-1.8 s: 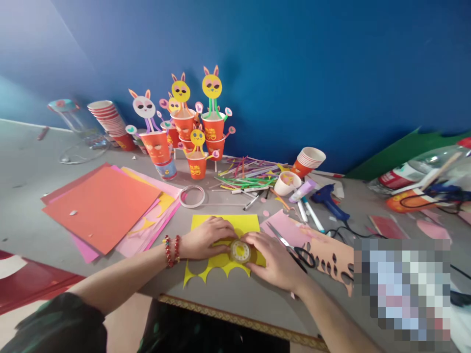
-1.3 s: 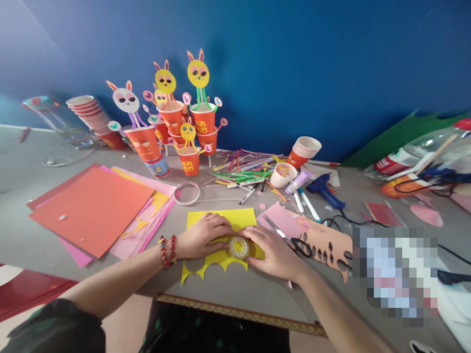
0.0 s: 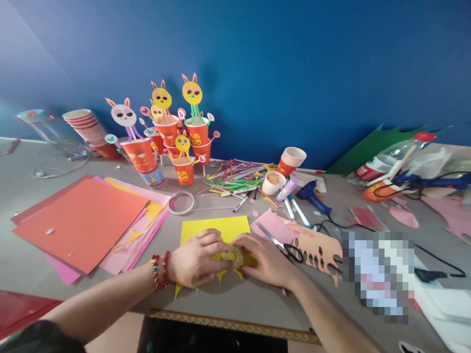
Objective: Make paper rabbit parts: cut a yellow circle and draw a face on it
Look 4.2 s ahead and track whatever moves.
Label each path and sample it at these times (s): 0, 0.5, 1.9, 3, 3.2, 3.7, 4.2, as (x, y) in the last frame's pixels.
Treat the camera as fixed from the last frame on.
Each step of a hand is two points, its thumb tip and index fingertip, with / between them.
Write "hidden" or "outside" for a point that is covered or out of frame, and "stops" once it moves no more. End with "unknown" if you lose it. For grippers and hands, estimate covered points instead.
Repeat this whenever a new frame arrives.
black and white pen: (241, 204) (241, 204) (269, 224) (234, 221) (230, 223) (228, 226) (248, 227)
left hand: (218, 273)/(236, 267) (222, 274)/(238, 266) (224, 258)/(232, 248) (234, 308)/(242, 268) stops
right hand: (243, 267)/(232, 248) (250, 227)/(239, 218) (252, 219)/(253, 227) (225, 220)/(231, 227) (222, 223)/(228, 229) (220, 227)/(225, 232) (239, 226)/(244, 233)

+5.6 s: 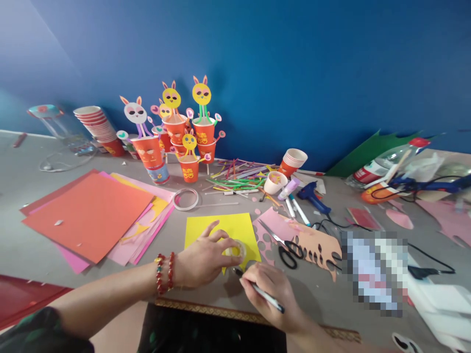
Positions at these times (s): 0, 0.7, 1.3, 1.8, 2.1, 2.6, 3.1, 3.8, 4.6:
black and white pen: (259, 289) (249, 292) (271, 266) (278, 250) (267, 227) (253, 244) (253, 238) (219, 231) (217, 245)
left hand: (223, 265)/(244, 263) (223, 262)/(242, 263) (223, 265)/(244, 263) (225, 266)/(244, 262) (223, 267)/(246, 262) (230, 274)/(243, 262) (242, 284)/(242, 262) (246, 293)/(245, 270) (251, 298)/(241, 269)
right hand: (246, 279)/(244, 288) (238, 275)/(239, 288) (258, 259)/(260, 270) (264, 242)/(267, 253) (254, 226)/(255, 230) (246, 243)/(237, 238) (245, 238)/(235, 231) (217, 236)/(220, 243) (220, 255)/(221, 259)

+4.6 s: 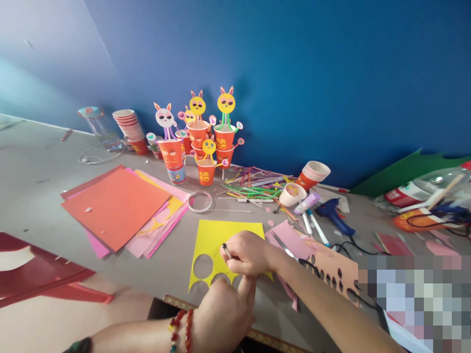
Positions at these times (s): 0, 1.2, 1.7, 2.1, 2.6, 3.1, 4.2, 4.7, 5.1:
small clear tape roll: hidden (246, 260) (246, 261) (246, 261) (245, 261) (247, 258) (281, 215) stops
black and white pen: (227, 252) (234, 236) (244, 232) (257, 234) (282, 244) (279, 263) (308, 256) (320, 226) (310, 222)
left hand: (259, 314)/(250, 281) (261, 321)/(250, 287) (261, 321)/(250, 290) (261, 319)/(250, 279) (257, 311)/(251, 273) (239, 263)/(247, 257) (276, 218)/(283, 217) (234, 233)/(238, 223) (226, 242)/(228, 221)
right hand: (230, 263)/(230, 266) (233, 243)/(234, 250) (240, 236)/(241, 243) (251, 236)/(251, 243) (272, 242)/(268, 250) (275, 260)/(263, 249) (302, 248)/(293, 236) (331, 239)/(333, 231) (308, 258)/(307, 259)

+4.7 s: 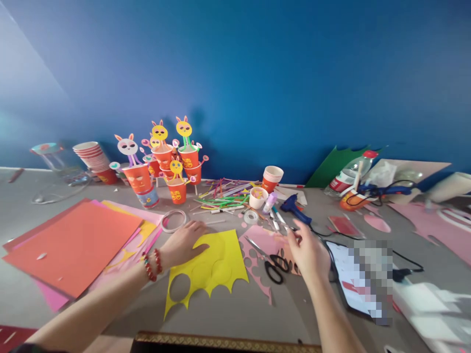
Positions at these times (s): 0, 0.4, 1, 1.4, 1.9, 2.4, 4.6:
yellow paper sheet: (207, 265) (205, 263) (204, 261) (202, 226) (206, 229) (206, 234) (209, 242)
black-handled scissors: (268, 260) (268, 260) (274, 257) (278, 236) (251, 239) (260, 239) (248, 250)
left hand: (208, 244)/(211, 233) (203, 255)/(204, 234) (200, 247)/(203, 230) (187, 216)/(191, 210) (193, 230)/(193, 220) (193, 236)/(198, 229) (196, 241)/(206, 237)
right hand: (290, 230)/(292, 222) (274, 251)/(275, 253) (283, 267)/(282, 265) (275, 241)/(266, 240) (236, 251)/(238, 244) (255, 235)/(253, 242) (240, 258)/(241, 255)

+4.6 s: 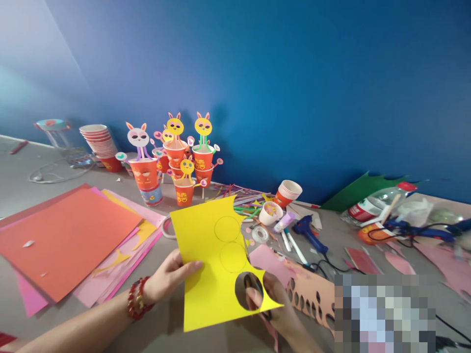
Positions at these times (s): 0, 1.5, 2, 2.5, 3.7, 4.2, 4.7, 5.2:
yellow paper sheet: (213, 262) (210, 265) (209, 265) (208, 265) (216, 252) stops
left hand: (201, 262)/(211, 256) (199, 263)/(209, 261) (198, 262)/(207, 260) (196, 261)/(205, 258) (201, 258)/(207, 242) stops
right hand: (247, 287)/(245, 279) (241, 293)/(255, 291) (238, 293)/(256, 292) (249, 296)/(261, 293) (254, 297)/(258, 292) (249, 296)/(257, 292) (246, 294)/(257, 292) (242, 288)/(255, 293)

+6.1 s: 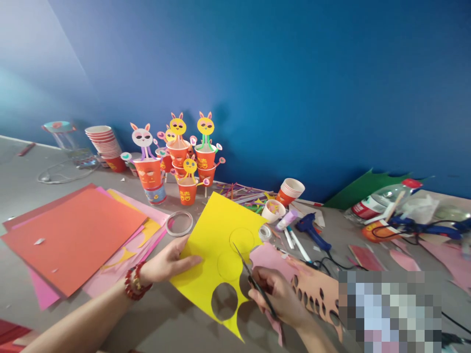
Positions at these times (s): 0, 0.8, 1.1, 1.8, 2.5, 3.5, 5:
yellow paper sheet: (219, 254) (218, 255) (224, 242) stops
left hand: (201, 258)/(211, 240) (201, 259)/(210, 244) (182, 238)/(200, 233) (209, 260)/(217, 285) (209, 260)/(213, 286) (205, 258)/(206, 285) (201, 258)/(200, 283)
right hand: (246, 292)/(261, 291) (250, 294)/(265, 293) (248, 281)/(265, 288) (242, 283)/(253, 289) (242, 284)/(257, 291) (240, 285)/(260, 290) (241, 291)/(259, 294)

